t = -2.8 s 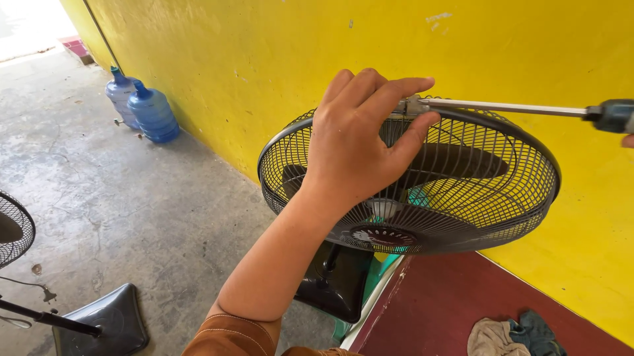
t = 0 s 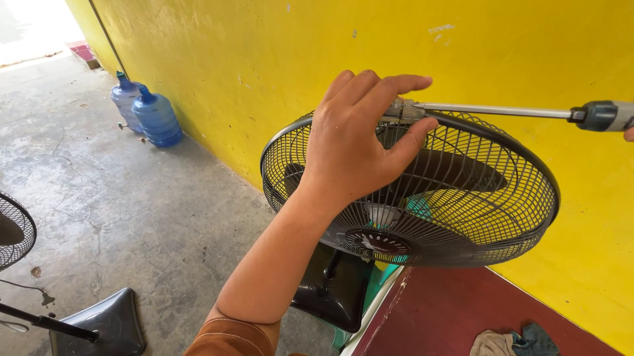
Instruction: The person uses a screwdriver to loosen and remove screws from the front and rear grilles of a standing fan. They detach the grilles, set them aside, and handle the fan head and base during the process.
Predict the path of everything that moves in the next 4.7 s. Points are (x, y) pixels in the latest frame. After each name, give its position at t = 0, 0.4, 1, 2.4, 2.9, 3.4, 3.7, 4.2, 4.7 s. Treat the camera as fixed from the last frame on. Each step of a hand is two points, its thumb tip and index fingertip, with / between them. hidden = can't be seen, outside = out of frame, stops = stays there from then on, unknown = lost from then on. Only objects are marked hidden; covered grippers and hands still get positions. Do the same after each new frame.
screwdriver with gray and black handle: hidden hidden (555, 114) (578, 112) (553, 119) (578, 115) (569, 119) (547, 128) (552, 124)
left hand: (430, 123)/(424, 81) (428, 117)/(419, 93) (428, 120)/(420, 99) (436, 126)/(430, 100) (429, 123)/(420, 99) (435, 126)/(428, 103) (428, 122)/(419, 104) (425, 125)/(417, 105) (429, 122)/(410, 104)

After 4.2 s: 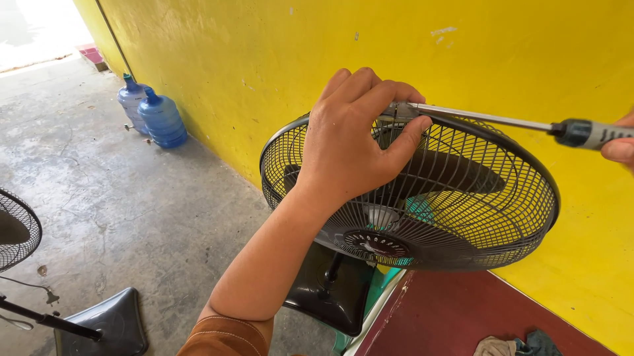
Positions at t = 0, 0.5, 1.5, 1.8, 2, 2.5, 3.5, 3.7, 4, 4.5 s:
screwdriver with gray and black handle: (552, 129) (557, 125) (542, 136) (560, 123) hidden hidden (499, 280) (458, 326) outside hidden
black Cosmos standing fan: (406, 196) (406, 196) (406, 196) (406, 196) (406, 196) (406, 196) (379, 202) (358, 196) (333, 203) (330, 199)
left hand: (422, 123)/(414, 103) (426, 120)/(407, 102) (430, 123)/(407, 106) (429, 122)/(410, 104) (429, 125)/(409, 105) (428, 123)/(408, 102) (423, 286)/(454, 276) (416, 308)/(442, 294) (400, 312)/(416, 290) (317, 256)/(319, 243)
right hand: (591, 149)/(598, 137) (595, 160)/(600, 146) (587, 158)/(591, 146) (590, 164)/(594, 145) unknown

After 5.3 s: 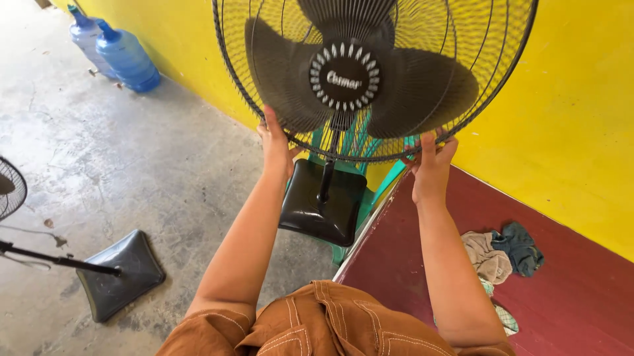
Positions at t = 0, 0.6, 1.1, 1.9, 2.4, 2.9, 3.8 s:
screwdriver with gray and black handle: hidden (422, 258) (422, 258) (422, 258) (422, 258) (429, 267) (430, 269)
black Cosmos standing fan: (352, 79) (355, 88) (347, 76) (354, 89) (341, 111) (295, 116) (354, 119)
left hand: (265, 110)/(271, 118) (278, 115)/(219, 93) (252, 89)/(219, 66) (234, 75)/(217, 50) (315, 170)/(327, 180) (356, 201)/(357, 208) (300, 176)/(303, 156)
right hand: (430, 135)/(436, 132) (426, 149)/(482, 131) (442, 100)/(525, 79) (471, 105)/(528, 91) (435, 174)/(462, 161) (418, 283)/(429, 271) (340, 179)/(350, 175)

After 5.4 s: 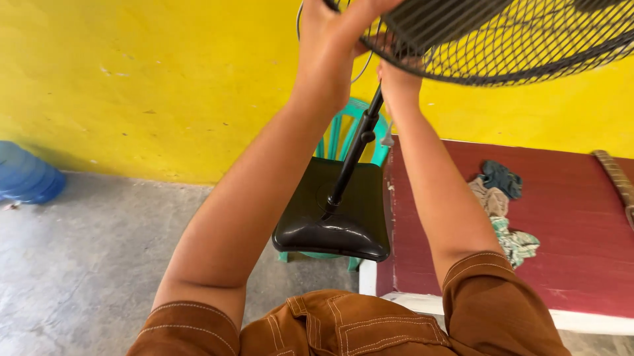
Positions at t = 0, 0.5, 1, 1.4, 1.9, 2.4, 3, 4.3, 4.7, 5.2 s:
black Cosmos standing fan: (396, 64) (494, 57) (530, 58) (546, 61) (551, 59) (577, 71) (581, 66) (482, 121) (499, 121) (507, 123)
bunch of plaid, beige and dark rags: (499, 208) (499, 208) (499, 208) (499, 208) (499, 208) (499, 208) (499, 208) (499, 208) (499, 208) (511, 222)
left hand: (385, 3)/outside outside outside outside outside (573, 40)/(564, 31) (551, 67)/(534, 44) (476, 147)/(448, 135) (475, 108)/(456, 109) (474, 99)/(452, 97)
right hand: (383, 49)/(381, 54) (488, 15)/(484, 27) (536, 2)/(535, 3) (560, 1)/(557, 6) (530, 36)/(523, 48) (527, 90)/(532, 82) (488, 168)/(494, 158) (501, 236)/(519, 216) (479, 234)/(493, 191) (479, 233)/(486, 216)

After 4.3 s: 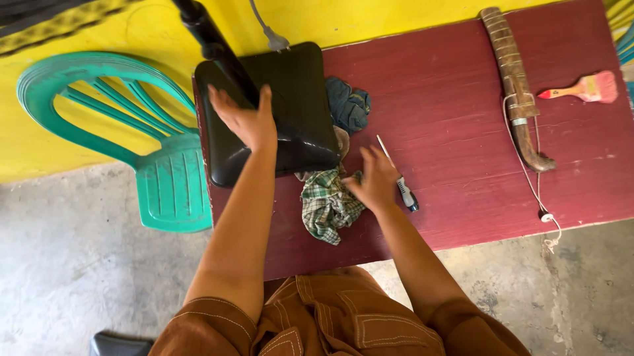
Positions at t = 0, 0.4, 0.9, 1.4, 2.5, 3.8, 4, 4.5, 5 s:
screwdriver with gray and black handle: (399, 178) (399, 178) (399, 178) (399, 178) (399, 178) outside outside outside outside
black Cosmos standing fan: (226, 64) (236, 67) (243, 70) (244, 68) (249, 82) (193, 123) (193, 123) hidden hidden
bunch of plaid, beige and dark rags: (332, 183) (332, 183) (339, 176) (375, 188) (430, 120) (402, 155) (402, 155) hidden hidden
left hand: (268, 89)/(213, 87) (227, 32)/(206, 39) (222, 14)/(192, 17) (224, 21)/(199, 27) (241, 60)/(217, 69) (95, 323)/(115, 324) outside outside outside
right hand: (348, 182)/(368, 150) (327, 183)/(338, 122) (335, 175)/(341, 151) (392, 178)/(396, 169) (401, 135)/(409, 119) (175, 333)/(193, 322) outside outside outside

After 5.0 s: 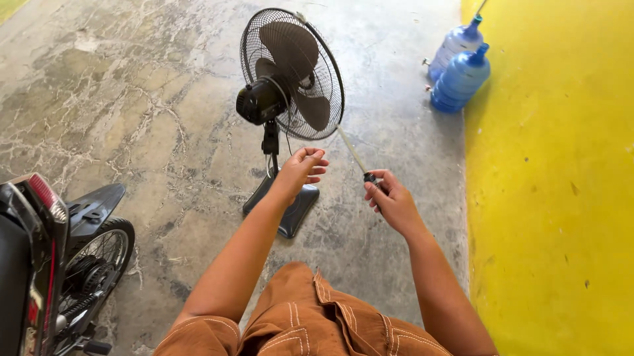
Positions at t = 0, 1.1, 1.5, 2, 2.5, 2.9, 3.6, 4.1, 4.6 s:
screwdriver with gray and black handle: (367, 175) (343, 28) (345, 29) (340, 41) (340, 36) (339, 40) (340, 39) (337, 43) (339, 44)
left hand: (318, 152)/(321, 154) (304, 30)/(302, 18) (305, 28)/(302, 16) (307, 31)/(304, 18) (306, 30)/(302, 17) (305, 29)/(299, 12) stops
right hand: (367, 185)/(367, 177) (344, 50)/(339, 40) (345, 50)/(341, 40) (342, 58)/(340, 53) (347, 50)/(337, 49) (340, 57)/(344, 55) (338, 59)/(345, 53) (341, 52)/(335, 62) (343, 56)/(339, 60)

